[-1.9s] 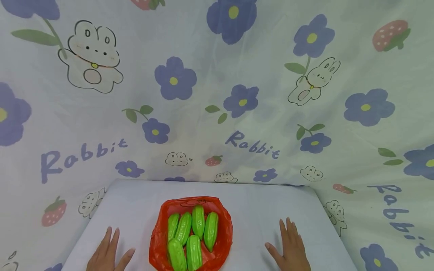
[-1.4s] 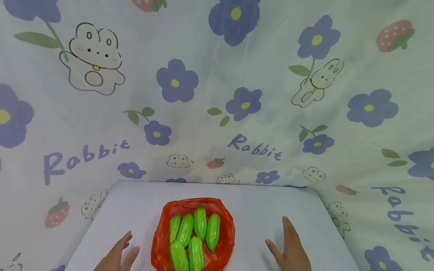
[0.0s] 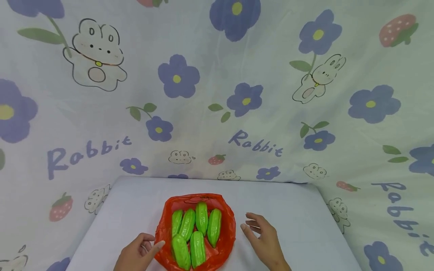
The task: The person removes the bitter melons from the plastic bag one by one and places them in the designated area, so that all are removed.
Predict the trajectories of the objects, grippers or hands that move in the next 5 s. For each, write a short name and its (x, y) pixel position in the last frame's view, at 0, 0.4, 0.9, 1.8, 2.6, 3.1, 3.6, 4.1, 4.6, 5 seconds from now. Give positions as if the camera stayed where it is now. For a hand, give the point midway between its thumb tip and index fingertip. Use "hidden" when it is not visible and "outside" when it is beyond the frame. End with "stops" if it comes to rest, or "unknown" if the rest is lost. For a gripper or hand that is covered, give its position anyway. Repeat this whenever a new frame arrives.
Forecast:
left hand: (151, 244) (154, 243) (158, 247) stops
right hand: (236, 220) (225, 219) (212, 222) (206, 223) (205, 225) (203, 228) (200, 229) (202, 229) stops

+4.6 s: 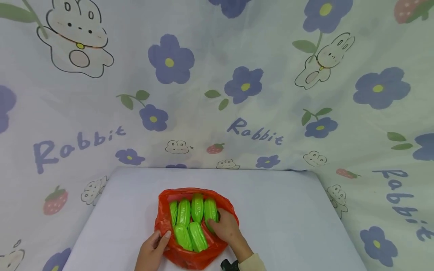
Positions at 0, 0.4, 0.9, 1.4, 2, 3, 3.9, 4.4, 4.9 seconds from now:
green bitter melon: (211, 213) (210, 213) (206, 210) (208, 210) (218, 216) (223, 219) (231, 217) (238, 214) (248, 212)
right hand: (203, 218) (203, 218) (201, 214) (204, 216) (213, 222) (220, 226) (228, 224) (235, 221) (245, 219)

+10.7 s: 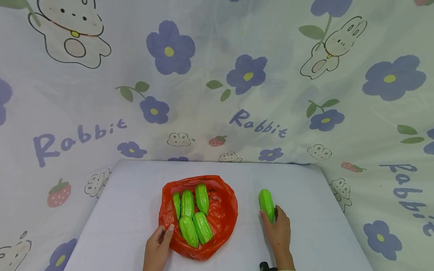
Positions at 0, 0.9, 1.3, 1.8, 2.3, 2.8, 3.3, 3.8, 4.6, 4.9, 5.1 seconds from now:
right hand: (263, 211) (264, 210) (265, 208) (259, 204) (245, 201) (226, 206) (207, 215) (200, 223) (198, 213) (196, 209) (195, 209)

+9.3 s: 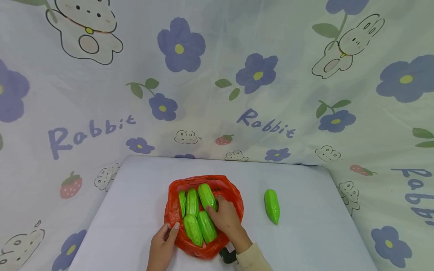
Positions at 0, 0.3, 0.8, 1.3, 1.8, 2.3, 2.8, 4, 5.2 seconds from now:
green bitter melon: (207, 198) (208, 198) (209, 200) (211, 202) (214, 208) (217, 212) (220, 212) (231, 215) (244, 212)
right hand: (202, 206) (203, 206) (204, 206) (207, 208) (211, 214) (214, 218) (216, 219) (228, 221) (241, 221)

